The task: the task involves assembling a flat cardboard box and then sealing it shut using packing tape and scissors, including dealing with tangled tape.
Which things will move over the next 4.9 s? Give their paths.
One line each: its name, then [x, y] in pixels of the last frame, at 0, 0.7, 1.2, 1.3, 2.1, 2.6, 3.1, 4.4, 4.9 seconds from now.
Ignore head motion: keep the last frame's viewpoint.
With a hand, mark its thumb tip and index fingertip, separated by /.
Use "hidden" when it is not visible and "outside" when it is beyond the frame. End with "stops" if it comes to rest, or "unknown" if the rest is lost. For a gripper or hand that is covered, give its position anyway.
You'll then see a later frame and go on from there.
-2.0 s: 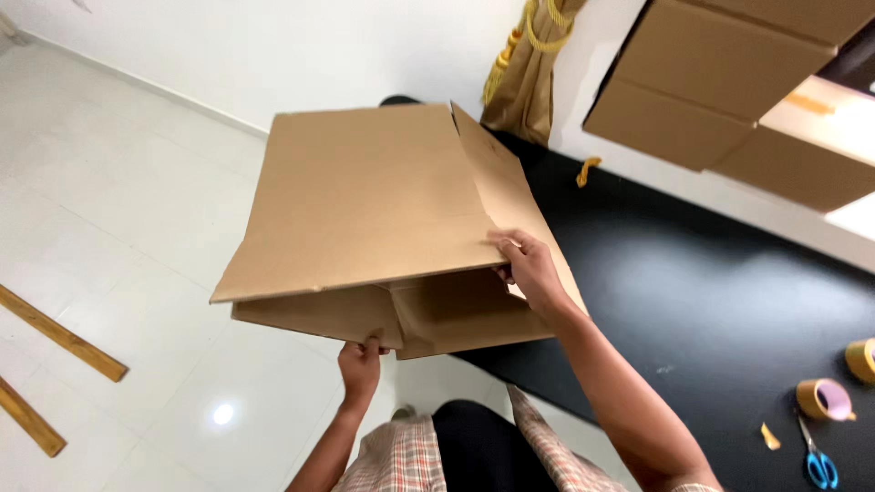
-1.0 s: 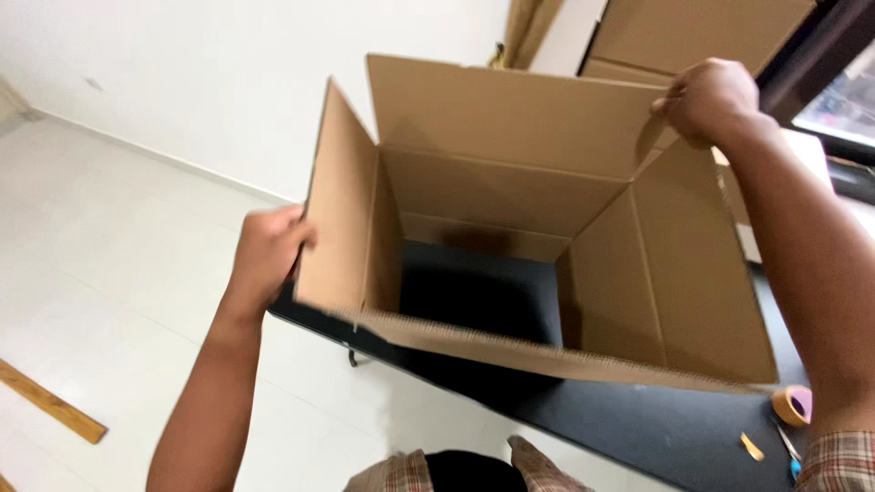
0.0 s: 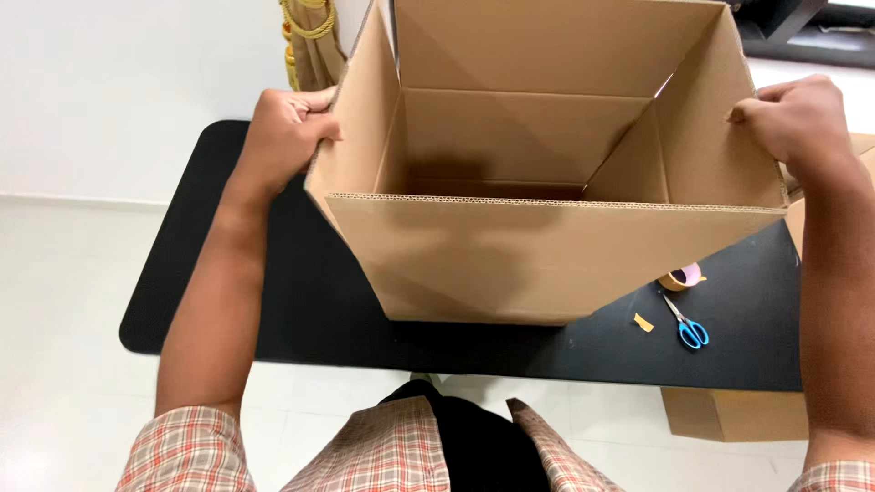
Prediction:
large cardboard box: [526, 171] [541, 263] [500, 295] [492, 295] [509, 294] [510, 288] [512, 277] [511, 291] [503, 294]
left hand: [335, 132]/[362, 97] [353, 239]/[375, 144] [353, 291]/[376, 220] [355, 271]/[368, 214] [409, 294]/[387, 230] [405, 305]/[403, 253] [411, 472]/[411, 399] [499, 391]/[503, 366] [418, 295]/[437, 266]
right hand: [733, 116]/[736, 124] [801, 265]/[806, 192] [689, 277]/[666, 253] [621, 285]/[596, 267] [608, 305]/[670, 242] [619, 304]/[651, 251] [623, 281]/[617, 266] [553, 279]/[544, 231] [562, 296]/[562, 243]

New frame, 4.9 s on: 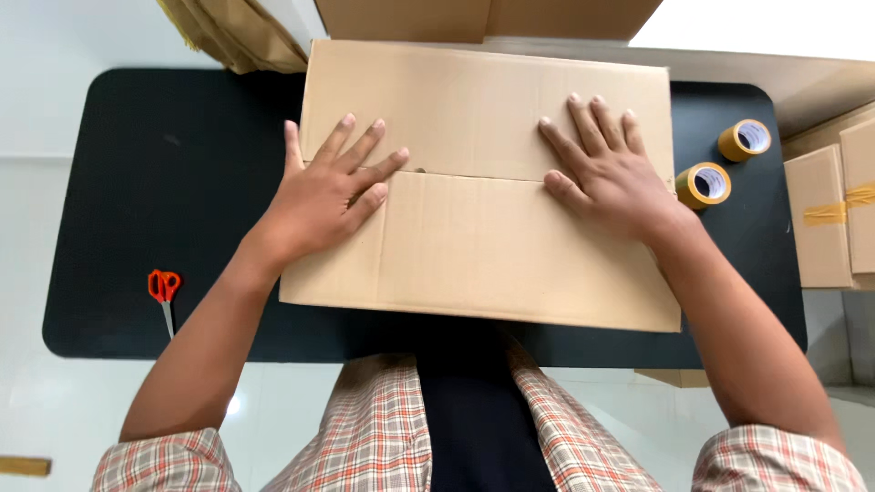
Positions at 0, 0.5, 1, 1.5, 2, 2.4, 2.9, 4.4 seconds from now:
large cardboard box: [481, 184] [473, 174] [454, 188] [430, 178] [430, 173] [447, 189] [489, 189] [548, 222]
brown packing tape roll: [682, 269] [682, 269] [661, 254] [654, 250] [667, 236] [712, 148] [518, 159] [369, 179]
left hand: [386, 189]/[405, 157] [377, 177]/[379, 137] [390, 326]/[433, 207] [386, 314]/[423, 199] [374, 320]/[416, 201] [400, 326]/[440, 210] [374, 177]/[371, 158] [382, 132]/[388, 141]
right hand: [544, 182]/[543, 126] [583, 167]/[560, 126] [602, 164]/[687, 98] [671, 259]/[670, 258] [668, 251]/[663, 253] [720, 159]/[761, 117] [557, 156]/[561, 130] [467, 162]/[449, 125]

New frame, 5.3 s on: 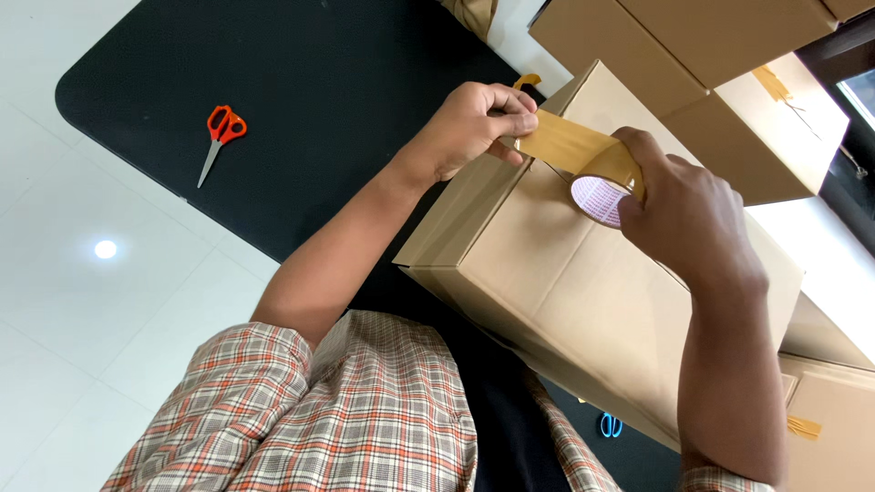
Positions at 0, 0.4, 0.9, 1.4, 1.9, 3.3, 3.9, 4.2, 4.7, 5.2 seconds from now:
large cardboard box: [595, 260] [595, 260] [595, 260] [595, 260] [600, 264] [610, 216] [643, 217] [600, 224] [610, 224] [606, 242]
brown packing tape roll: [608, 186] [615, 198] [579, 196] [588, 204] [600, 209] [577, 148] [605, 164] [563, 173] [603, 189] [595, 206]
left hand: [537, 123]/[533, 129] [535, 129]/[527, 138] [487, 118]/[491, 119] [497, 139]/[503, 137] [522, 166]/[514, 179] [527, 163]/[544, 119] [536, 164]/[565, 87] [540, 67]/[540, 81] [552, 57]/[553, 82] [570, 77]/[550, 96]
right hand: [642, 201]/[625, 145] [646, 221]/[650, 178] [616, 188]/[611, 167] [620, 193]/[616, 181] [633, 198]/[623, 189] [595, 172]/[609, 134] [621, 189]/[637, 121] [581, 194]/[570, 138] [639, 199]/[585, 162] [619, 223]/[589, 166]

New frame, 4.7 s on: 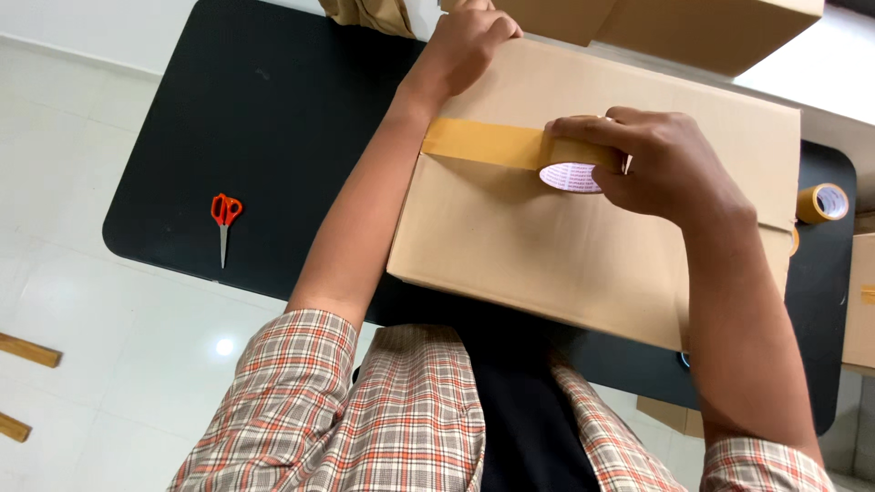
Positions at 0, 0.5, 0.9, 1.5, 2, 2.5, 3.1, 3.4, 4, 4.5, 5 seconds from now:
large cardboard box: [595, 191] [595, 211] [636, 208] [634, 206] [617, 189] [602, 188] [598, 174] [603, 171] [596, 163] [578, 156] [572, 149]
brown packing tape roll: [580, 156] [578, 175] [602, 172] [648, 192] [620, 168] [673, 187] [712, 200] [725, 191] [741, 196] [799, 203] [864, 239]
left hand: [506, 21]/[519, 47] [535, 37]/[519, 62] [526, 237]/[508, 92] [559, 217]/[574, 111] [518, 149]/[529, 149] [538, 208]/[551, 123] [583, 223]/[560, 95] [588, 217]/[552, 88] [647, 223]/[613, 100] [628, 201]/[590, 91] [620, 202]/[582, 88]
right hand: [623, 160]/[554, 130] [607, 188]/[564, 132] [627, 190]/[600, 129] [660, 223]/[680, 181] [630, 197]/[658, 162] [665, 211]/[704, 165] [737, 225]/[744, 176] [749, 214]/[753, 159] [775, 218]/[793, 146] [854, 218]/[869, 144] outside

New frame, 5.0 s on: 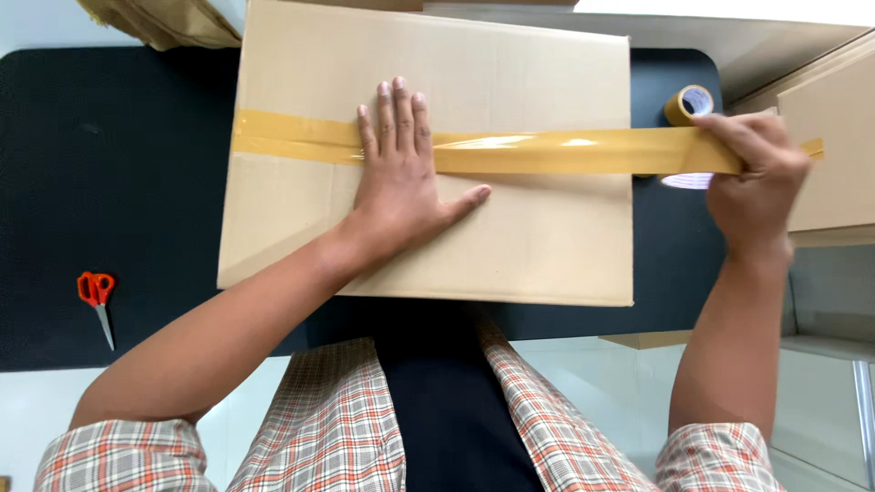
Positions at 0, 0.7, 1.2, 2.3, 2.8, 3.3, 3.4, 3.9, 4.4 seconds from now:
large cardboard box: [431, 153] [413, 154] [377, 158] [351, 157] [309, 161] [402, 157] [397, 152] [392, 171] [418, 169]
brown packing tape roll: [701, 157] [629, 159] [594, 168] [540, 144] [478, 125] [379, 62] [374, 46] [356, 53] [404, 83]
left hand: [490, 190]/[418, 94] [547, 190]/[494, 89] [528, 170]/[544, 105] [154, 150]/[168, 186] [71, 151]/[100, 187] [204, 213]/[220, 233] [216, 183]/[208, 169] [301, 132]/[256, 43] [304, 145]/[273, 41]
right hand: [740, 166]/[701, 115] [640, 152]/[610, 122] [616, 174]/[583, 137] [531, 163]/[547, 145] [432, 142]/[453, 120] [382, 110]/[406, 67] [376, 89]/[392, 57] [370, 84]/[391, 63] [430, 100]/[466, 93]

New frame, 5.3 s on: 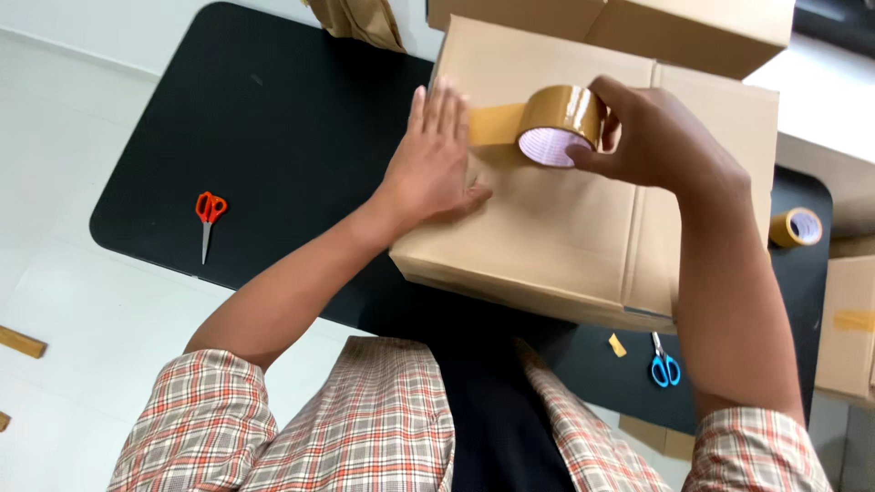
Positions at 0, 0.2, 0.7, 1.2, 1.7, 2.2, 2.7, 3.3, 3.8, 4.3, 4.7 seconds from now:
large cardboard box: [581, 178] [570, 162] [629, 128] [570, 198] stops
brown packing tape roll: [561, 127] [540, 88] [540, 88] [545, 89] [540, 126] [529, 158] [554, 154] [525, 83] [536, 60] [583, 131] [657, 185]
blue-handled scissors: [662, 362] [662, 362] [662, 362] [653, 319] [766, 347] [487, 267] [497, 210] [525, 211] [602, 158] [742, 285] [608, 305]
left hand: [495, 184]/[467, 98] [482, 176]/[472, 93] [467, 116]/[489, 49] [502, 108]/[532, 67] [524, 103]/[507, 111] [521, 133]/[491, 140] [548, 124]/[528, 139] [497, 51]/[501, 72] [495, 38]/[500, 50] [556, 128]/[552, 123] [613, 197]/[595, 203]
right hand: [572, 155]/[598, 126] [575, 175]/[593, 83] [660, 338]/[668, 339] [648, 324]/[660, 328] [745, 351]/[741, 355] [477, 278]/[518, 313] [489, 217]/[518, 272] [529, 228]/[512, 244] [527, 163]/[567, 149] [730, 290]/[729, 309] [602, 310]/[610, 324]

